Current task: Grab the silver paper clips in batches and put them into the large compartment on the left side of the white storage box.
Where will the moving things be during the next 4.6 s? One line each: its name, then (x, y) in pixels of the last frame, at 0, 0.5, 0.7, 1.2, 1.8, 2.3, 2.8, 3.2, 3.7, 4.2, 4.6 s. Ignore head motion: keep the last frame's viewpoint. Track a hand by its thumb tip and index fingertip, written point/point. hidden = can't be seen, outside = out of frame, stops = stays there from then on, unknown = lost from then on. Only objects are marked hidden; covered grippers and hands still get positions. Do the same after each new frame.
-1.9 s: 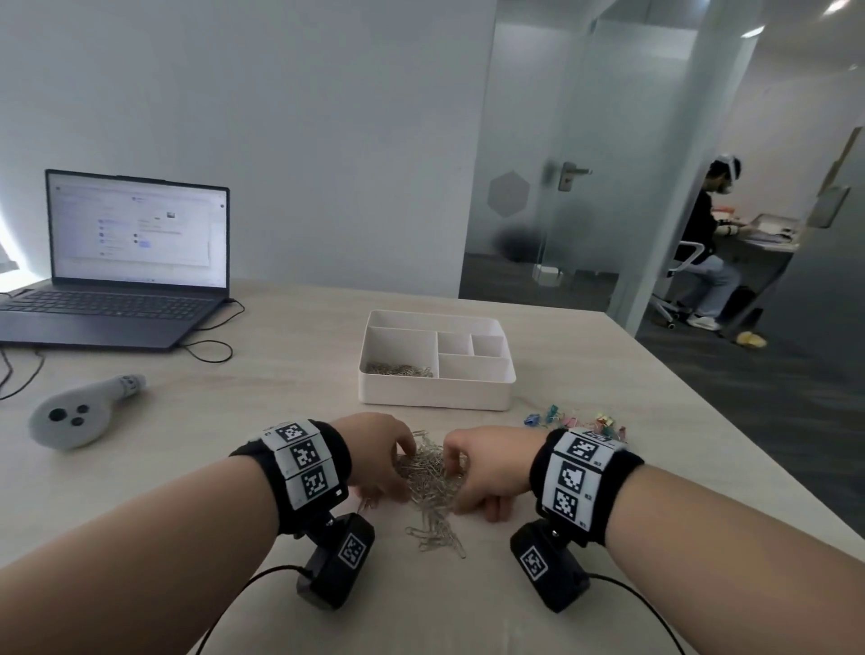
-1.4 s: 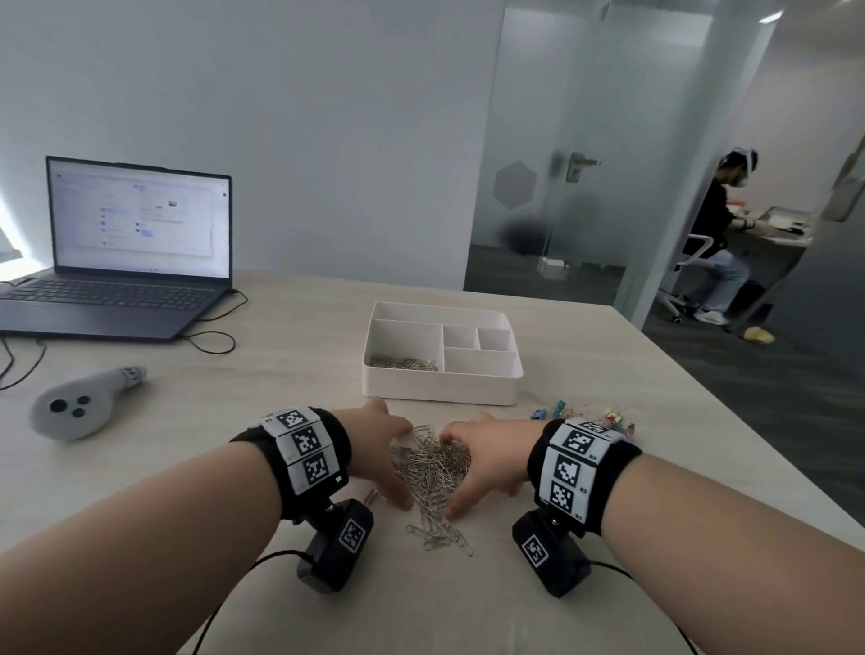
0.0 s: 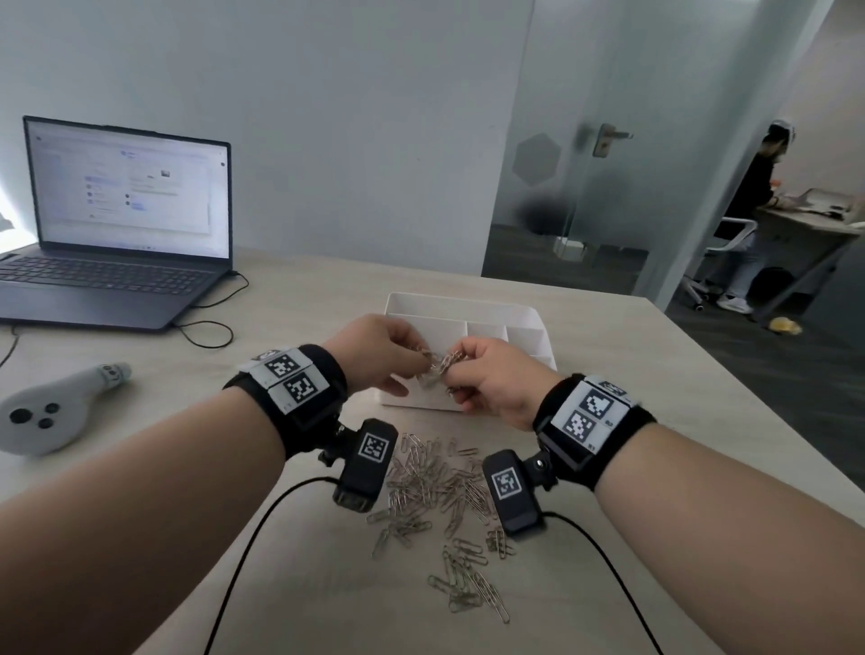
bunch of silver paper clips: (438, 366) (424, 354) (424, 362) (438, 504) (438, 504) (444, 512) (446, 498) (447, 471) (439, 435) (435, 346) (437, 504)
left hand: (425, 370)/(423, 363) (420, 340)/(429, 337) (419, 343)/(432, 344) (424, 485)/(407, 442) (398, 565)/(410, 465) (430, 557)/(433, 480) (436, 551)/(449, 483) (438, 494)/(440, 468) (433, 455)/(433, 443) (436, 338)/(428, 332) (414, 326)/(421, 318)
right hand: (446, 384)/(446, 371) (431, 351)/(429, 342) (443, 344)/(429, 346) (448, 490)/(451, 435) (485, 579)/(475, 472) (459, 566)/(461, 477) (448, 566)/(451, 486) (455, 496)/(446, 471) (450, 451)/(442, 444) (442, 344)/(443, 339) (440, 339)/(418, 329)

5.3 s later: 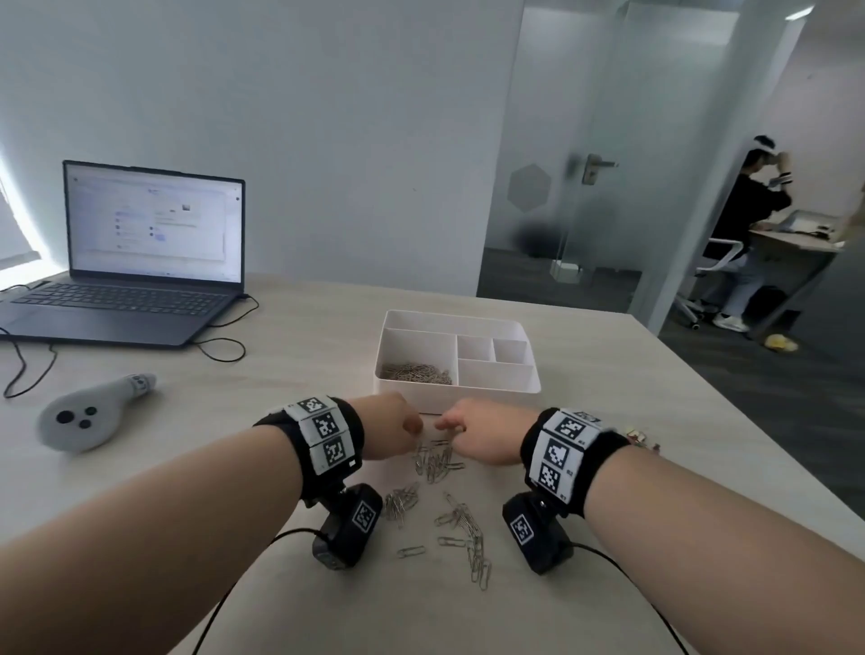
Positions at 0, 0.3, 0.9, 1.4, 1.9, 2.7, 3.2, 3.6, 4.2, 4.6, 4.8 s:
bunch of silver paper clips: (432, 489) (436, 485) (442, 515) (438, 511) (437, 485) (430, 428) (422, 341) (429, 485) (429, 485) (438, 496) (445, 493)
left hand: (411, 433)/(416, 438) (405, 472)/(425, 474) (405, 554)/(389, 500) (418, 539)/(410, 461) (433, 511)/(427, 483) (425, 434)/(423, 431) (422, 337)/(422, 335) (412, 347)/(415, 351) (404, 500)/(416, 449) (427, 508)/(435, 475) (436, 499)/(441, 470)
right hand: (459, 440)/(439, 437) (467, 485)/(443, 474) (470, 574)/(472, 501) (456, 559)/(455, 472) (439, 516)/(439, 486) (441, 439)/(436, 432) (433, 343)/(426, 340) (439, 355)/(427, 357) (446, 513)/(444, 464) (455, 523)/(448, 480) (453, 505)/(446, 467)

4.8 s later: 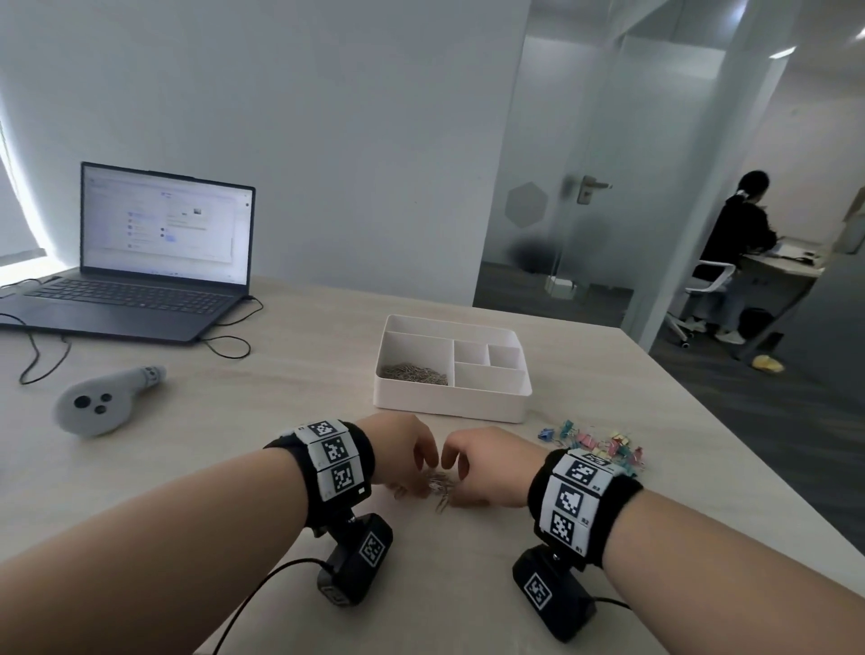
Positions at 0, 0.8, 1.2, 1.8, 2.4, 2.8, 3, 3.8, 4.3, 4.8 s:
bunch of silver paper clips: (439, 485) (435, 463) (435, 446) (419, 369) (419, 369) (443, 479) (441, 478) (445, 478) (447, 446) (432, 368)
left hand: (431, 490)/(437, 464) (424, 465)/(427, 465) (419, 438)/(423, 440) (411, 342)/(415, 345) (409, 467)/(420, 418) (422, 485)/(432, 453) (430, 473)/(433, 458) (437, 464)/(426, 461) (430, 441)/(421, 445) (428, 448)/(417, 445)
right hand: (447, 495)/(441, 461) (437, 471)/(438, 465) (441, 455)/(437, 449) (430, 358)/(430, 357) (434, 458)/(438, 431) (445, 490)/(444, 467) (448, 484)/(449, 472) (450, 484)/(460, 483) (453, 462)/(459, 457) (431, 363)/(437, 366)

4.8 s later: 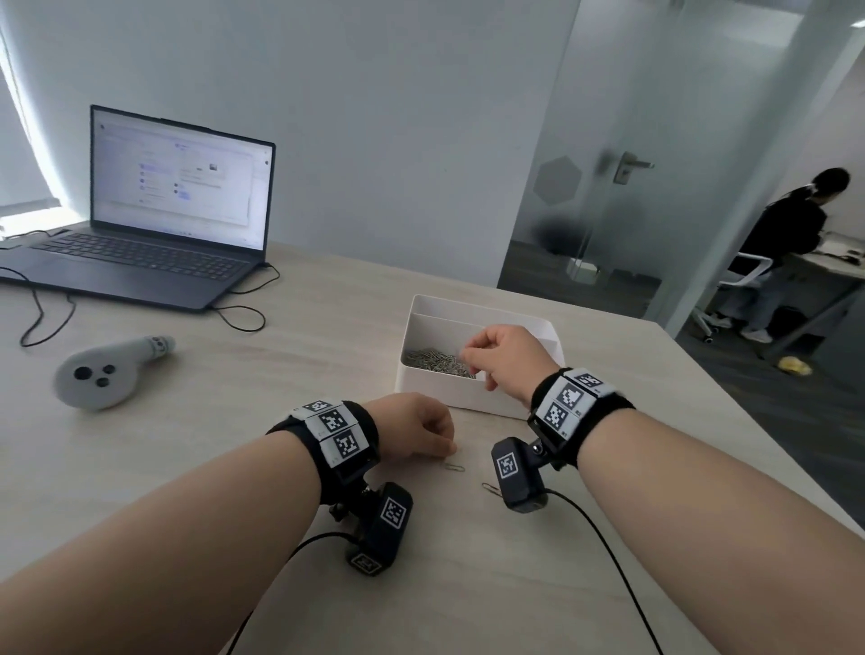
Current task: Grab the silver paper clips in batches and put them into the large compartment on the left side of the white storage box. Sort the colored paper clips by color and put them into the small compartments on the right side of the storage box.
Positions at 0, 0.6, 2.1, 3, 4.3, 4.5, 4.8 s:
bunch of colored binder clips: (669, 465) (669, 465) (669, 465) (677, 470) (615, 410) (578, 380) (539, 363)
left hand: (455, 449)/(443, 445) (446, 345)/(452, 346) (499, 360)/(505, 365) (658, 496)/(636, 451) (533, 378)/(541, 377) (515, 363)/(523, 363) (506, 362)/(509, 344)
right hand: (462, 355)/(468, 358) (498, 488)/(498, 482) (653, 405)/(646, 409) (649, 495)/(646, 438) (608, 401)/(611, 396) (566, 373)/(568, 372) (544, 362)/(543, 363)

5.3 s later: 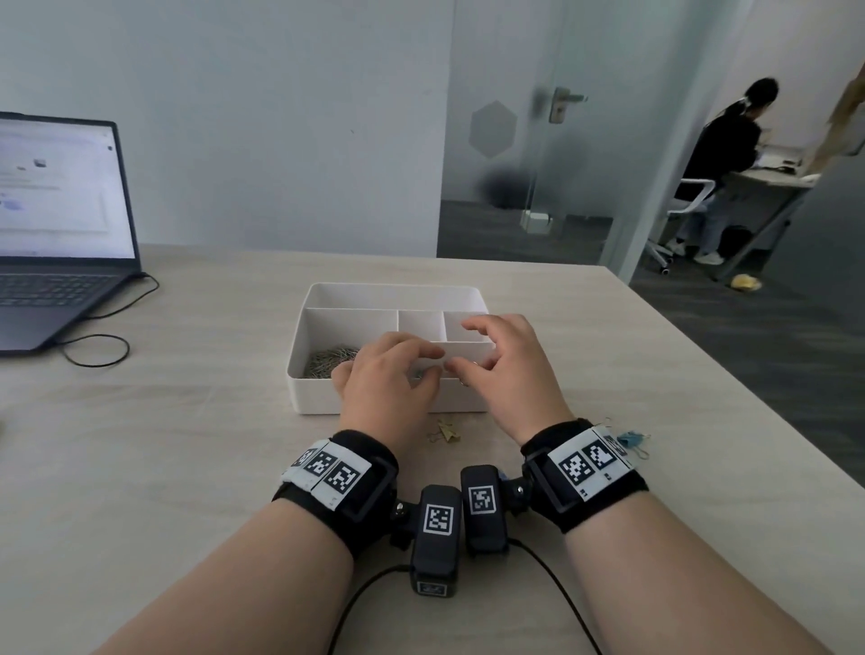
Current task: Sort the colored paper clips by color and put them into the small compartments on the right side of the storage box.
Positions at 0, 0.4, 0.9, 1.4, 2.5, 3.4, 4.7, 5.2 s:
white compartment storage box: (392, 343) (392, 343) (392, 343) (392, 343) (392, 343) (392, 343) (398, 354) (419, 383)
bunch of colored binder clips: (458, 380) (469, 413) stops
small bunch of pink, yellow and teal binder clips: (627, 440) (627, 440) (627, 440) (639, 489) (562, 450) (448, 349) (483, 467) (483, 467)
blue and yellow binder clips: (447, 431) (447, 431) (447, 431) (474, 455) (464, 426) (424, 357) hidden hidden
left hand: (435, 364)/(443, 355) (449, 385)/(454, 383) (525, 458)/(497, 426) (511, 480)/(499, 462) (475, 435)/(475, 429) (432, 361)/(426, 342) (353, 401)/(333, 372) (348, 429)/(330, 382)
right hand: (449, 357)/(461, 323) (476, 353)/(481, 346) (647, 394)/(634, 398) (567, 471)/(579, 409) (541, 440)/(537, 430) (455, 361)/(447, 348) (492, 401)/(491, 371) (528, 418)/(533, 391)

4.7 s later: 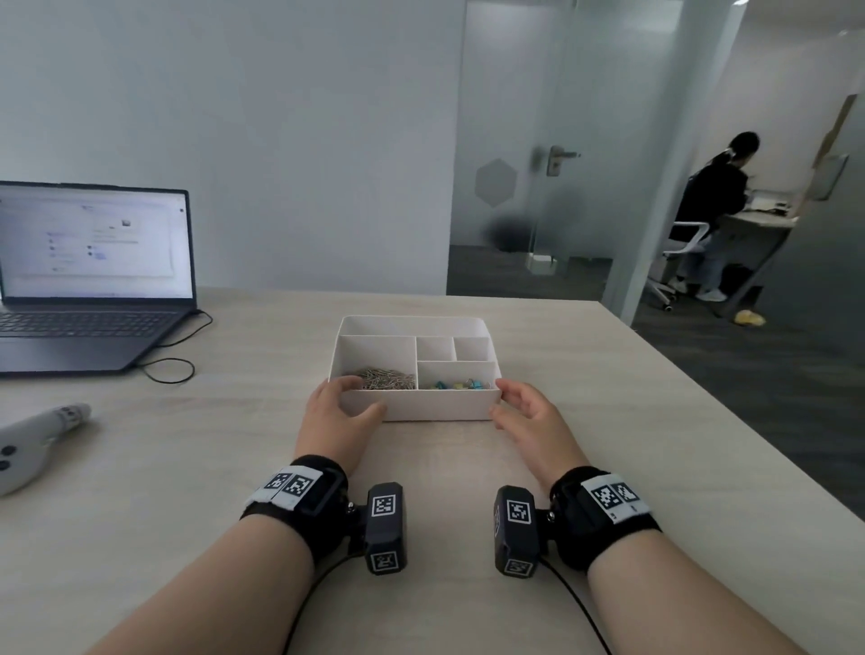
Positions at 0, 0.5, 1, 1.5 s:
white compartment storage box: (416, 367) (434, 388) stops
left hand: (381, 405)/(364, 383) (378, 424)/(364, 388) (371, 428)/(354, 391) (388, 357)/(395, 347)
right hand: (493, 404)/(492, 381) (522, 417)/(526, 396) (527, 425)/(529, 403) (554, 327)/(536, 327)

